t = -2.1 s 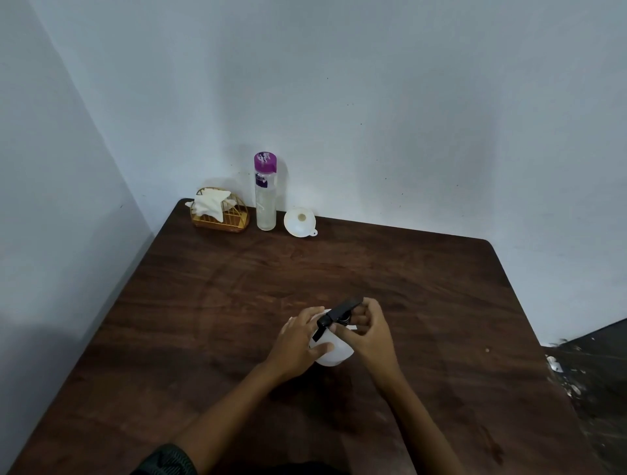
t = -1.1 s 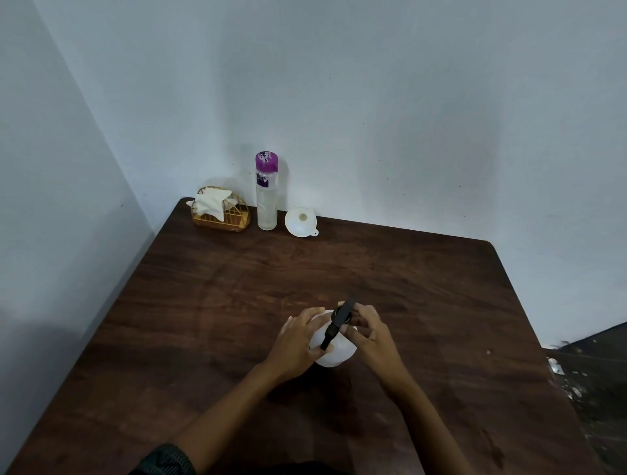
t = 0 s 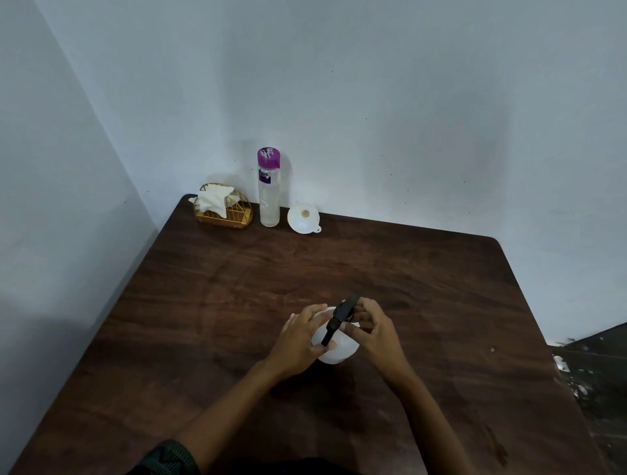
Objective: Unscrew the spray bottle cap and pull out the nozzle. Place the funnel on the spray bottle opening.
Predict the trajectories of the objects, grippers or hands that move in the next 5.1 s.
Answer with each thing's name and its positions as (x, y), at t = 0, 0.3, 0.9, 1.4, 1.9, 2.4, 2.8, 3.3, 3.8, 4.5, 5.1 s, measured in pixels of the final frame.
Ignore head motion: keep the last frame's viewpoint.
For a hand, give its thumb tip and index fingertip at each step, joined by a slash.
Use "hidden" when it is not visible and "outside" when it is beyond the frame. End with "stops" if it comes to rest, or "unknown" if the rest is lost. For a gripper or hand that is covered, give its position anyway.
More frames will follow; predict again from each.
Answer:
black spray nozzle with tube: (344, 310) (343, 311) (368, 296) (478, 271) (522, 268) (421, 319) (416, 318) (411, 322) stops
white plastic funnel: (304, 218) (304, 218) (304, 218) (304, 218) (304, 218) (304, 218) (304, 218) (304, 218) (304, 218) (308, 239) (375, 277)
left hand: (334, 340)/(331, 305) (336, 339)/(331, 304) (334, 338)/(331, 305) (334, 338)/(331, 305) (334, 339)/(330, 305) (335, 338)/(331, 304) (341, 345)/(330, 296) (256, 304)/(251, 275) (241, 314)/(241, 274) (243, 314)/(244, 272) (295, 295)/(299, 275)
right hand: (339, 320)/(341, 302) (331, 323)/(346, 299) (359, 305)/(355, 284) (459, 272)/(453, 256) (497, 273)/(499, 271) (421, 328)/(433, 339) (419, 317)/(436, 335) (383, 262)/(384, 269) (315, 222)/(316, 217) (321, 226)/(313, 225) (386, 267)/(376, 268)

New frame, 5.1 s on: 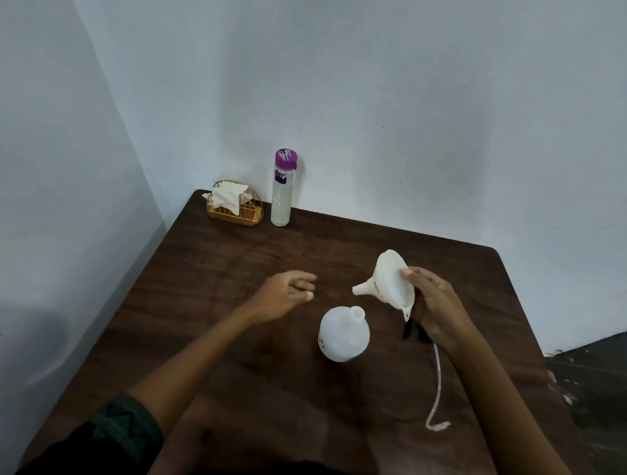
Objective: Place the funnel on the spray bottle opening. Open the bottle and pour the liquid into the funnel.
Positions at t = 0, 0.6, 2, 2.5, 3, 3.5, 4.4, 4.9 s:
white plastic funnel: (390, 280) (385, 294) (367, 303) stops
tall clear bottle with label: (282, 196) (282, 196) (282, 196) (282, 196) (282, 196) (281, 197) (346, 172) (504, 308)
purple bottle cap: (286, 159) (286, 159) (286, 159) (286, 159) (286, 159) (286, 158) (389, 105) (568, 231)
left hand: (311, 295)/(314, 275) (360, 318)/(360, 300) (361, 316)/(351, 294) (310, 305)/(312, 288) (253, 315)/(251, 272) (252, 312)/(250, 271) (255, 311)/(249, 273) (370, 219)/(376, 200)
right hand: (401, 271)/(391, 272) (391, 276)/(385, 276) (366, 276)/(357, 274) (390, 268)/(379, 265) (308, 192)/(307, 184) (270, 173)/(299, 153) (374, 135)/(384, 104) (532, 255)/(543, 227)

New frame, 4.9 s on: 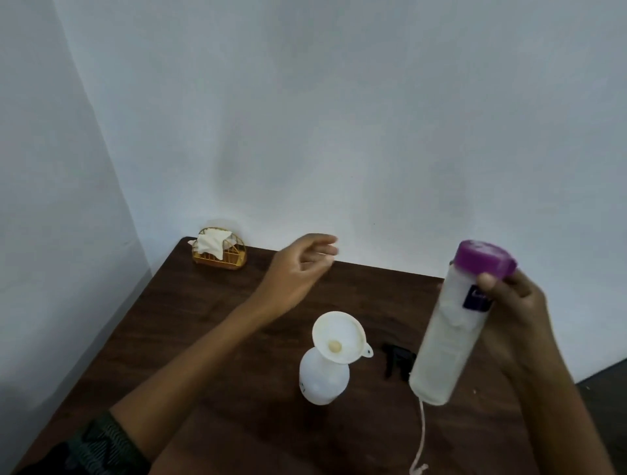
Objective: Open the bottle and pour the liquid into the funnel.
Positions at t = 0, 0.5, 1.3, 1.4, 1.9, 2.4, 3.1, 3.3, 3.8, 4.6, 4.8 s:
tall clear bottle with label: (453, 333) (444, 372) (439, 373) (441, 371) (439, 357) (434, 360) (434, 363) (433, 360) (416, 361) (402, 352) (402, 351)
purple bottle cap: (484, 260) (466, 299) (475, 289) (478, 289) (468, 271) (447, 275) (440, 277) (429, 278) (308, 287) (301, 346) (303, 346)
left hand: (330, 256)/(336, 239) (489, 313)/(470, 276) (502, 307)/(489, 266) (481, 289)/(480, 259) (441, 258)/(450, 237) (477, 311)/(493, 260) (467, 304)/(484, 259) (436, 302)/(450, 269) (307, 278)/(324, 270) (318, 329)/(314, 308) (320, 329)/(318, 307)
right hand: (464, 282)/(468, 257) (441, 316)/(458, 289) (409, 326)/(437, 305) (417, 332)/(438, 308) (417, 319)/(434, 298) (407, 321)/(422, 300) (406, 328)/(423, 309) (404, 334)/(421, 318) (389, 356)/(399, 335) (384, 363)/(382, 337) (385, 362)/(384, 337)

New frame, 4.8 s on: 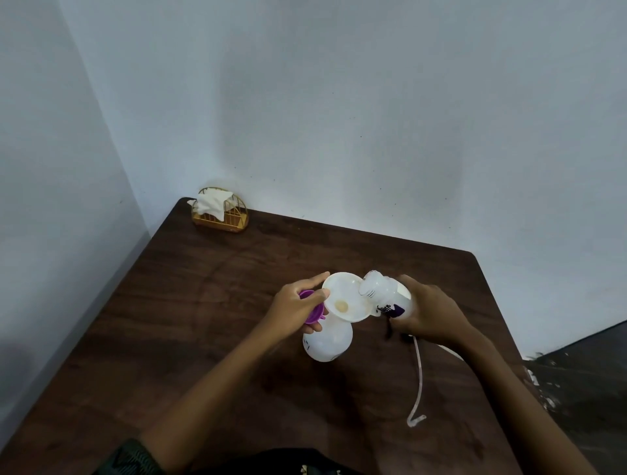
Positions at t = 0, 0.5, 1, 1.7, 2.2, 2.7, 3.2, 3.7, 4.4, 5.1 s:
tall clear bottle with label: (408, 313) (412, 306) stops

